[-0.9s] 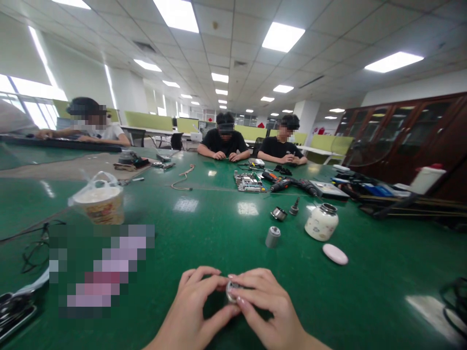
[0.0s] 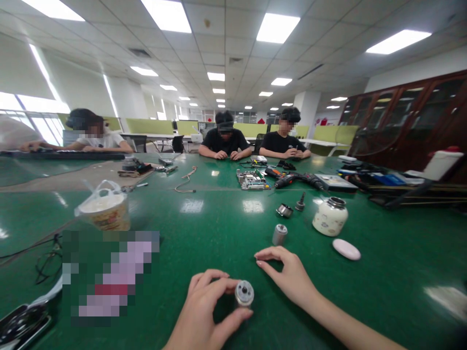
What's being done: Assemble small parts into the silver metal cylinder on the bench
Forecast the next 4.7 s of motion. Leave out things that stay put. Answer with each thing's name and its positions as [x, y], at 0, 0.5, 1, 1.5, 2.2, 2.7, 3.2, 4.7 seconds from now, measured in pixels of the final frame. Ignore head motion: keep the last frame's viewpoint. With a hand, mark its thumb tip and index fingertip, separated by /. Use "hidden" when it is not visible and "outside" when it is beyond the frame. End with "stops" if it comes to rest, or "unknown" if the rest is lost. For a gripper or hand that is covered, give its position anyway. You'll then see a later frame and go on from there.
left hand: [245, 312]/[242, 291] [245, 311]/[244, 290] [239, 310]/[250, 282] [236, 271]/[241, 266] [245, 290]/[250, 285] [245, 292]/[257, 287] [248, 288]/[248, 267] [244, 292]/[247, 275]
right hand: [261, 260]/[257, 257] [248, 291]/[246, 287] [246, 322]/[236, 275] [247, 318]/[234, 290] [246, 319]/[235, 290] [246, 317]/[235, 295] [246, 317]/[235, 290] [247, 320]/[236, 288]

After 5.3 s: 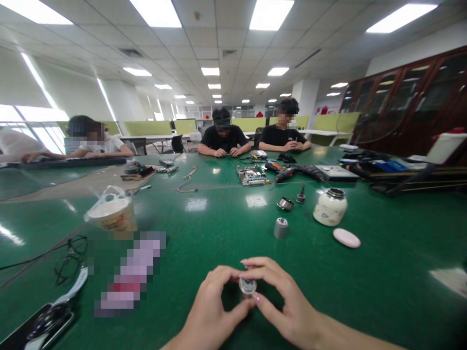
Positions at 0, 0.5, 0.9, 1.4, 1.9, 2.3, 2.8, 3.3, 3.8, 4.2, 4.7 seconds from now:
left hand: [248, 297]/[247, 285] [251, 300]/[247, 287] [251, 299]/[247, 286] [250, 299]/[246, 286] [250, 298]/[247, 285] [238, 289]/[239, 260] [243, 268]/[244, 265] [227, 253]/[224, 249] [247, 277]/[245, 273] [255, 306]/[249, 277] [254, 302]/[249, 289]
right hand: [257, 297]/[241, 278] [255, 256]/[250, 255] [260, 258]/[253, 251] [246, 275]/[241, 276] [245, 280]/[243, 286] [244, 302]/[246, 261] [243, 305]/[245, 284] [242, 305]/[244, 283] [243, 303]/[246, 286] [257, 281]/[249, 267] [261, 247]/[258, 246]

